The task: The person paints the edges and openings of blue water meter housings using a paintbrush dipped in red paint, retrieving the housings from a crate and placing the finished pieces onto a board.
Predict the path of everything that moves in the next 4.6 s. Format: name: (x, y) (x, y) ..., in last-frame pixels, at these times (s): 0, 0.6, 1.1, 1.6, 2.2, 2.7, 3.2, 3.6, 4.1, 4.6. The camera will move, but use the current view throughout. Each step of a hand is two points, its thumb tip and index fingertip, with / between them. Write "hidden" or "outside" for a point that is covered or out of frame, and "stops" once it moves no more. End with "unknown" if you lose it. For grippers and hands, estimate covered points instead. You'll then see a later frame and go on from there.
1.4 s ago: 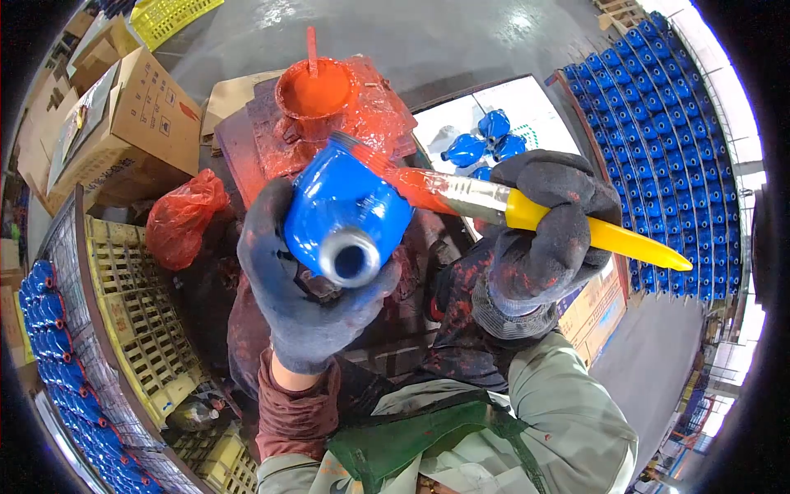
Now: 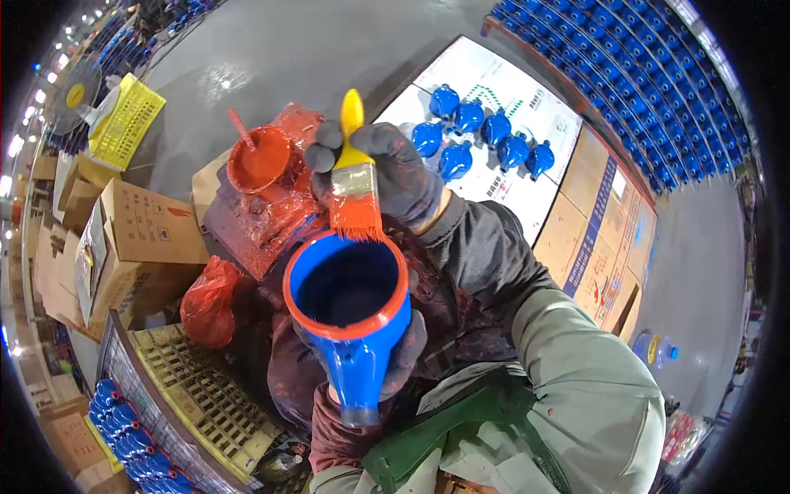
blue water meter housing: (349, 315) (296, 259) (311, 257) (306, 270) (288, 286) (322, 252) (323, 273) (297, 288) (270, 274) (292, 295)
yellow-handled paintbrush: (353, 163) (345, 137) (340, 164) (330, 158) (340, 134) (336, 163) (342, 155) (362, 174) (383, 195) (464, 276)
left hand: (302, 295)/(381, 266) (273, 271)/(284, 238) (348, 267)/(278, 232) (255, 279)/(282, 239) (233, 283)/(283, 244) (352, 263)/(298, 233) (265, 277)/(296, 244) (298, 256)/(327, 246) (225, 290)/(275, 240) (327, 309)/(252, 297)
right hand: (365, 135)/(332, 136) (346, 141)/(334, 118) (311, 179)/(315, 170) (335, 141)/(321, 151) (350, 120)/(322, 132) (314, 181)/(321, 169) (341, 150)/(336, 150) (302, 173)/(261, 201) (405, 177)/(384, 210) (491, 282)/(458, 243)

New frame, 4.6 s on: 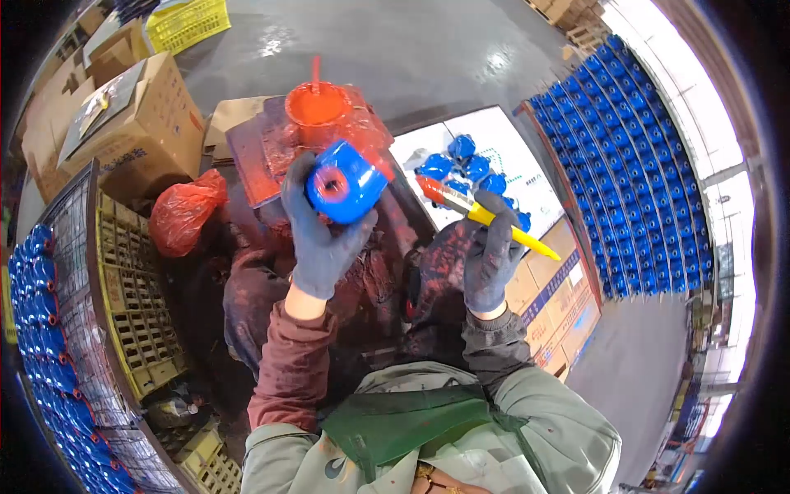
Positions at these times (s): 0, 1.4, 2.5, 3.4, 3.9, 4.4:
blue water meter housing: (347, 182) (358, 217) (291, 200) outside outside hidden
yellow-handled paintbrush: (481, 215) (482, 201) (404, 254) (405, 261) (395, 262) (486, 258)
left hand: (362, 210)/(315, 165) (364, 244)/(368, 236) (253, 210)/(298, 182) (163, 493)/outside outside (262, 365)/(237, 345)
right hand: (503, 217)/(481, 196) (505, 195)/(485, 186) (403, 248)/(398, 243) (410, 256)/(396, 250) (400, 260)/(389, 250) (487, 265)/(480, 242)

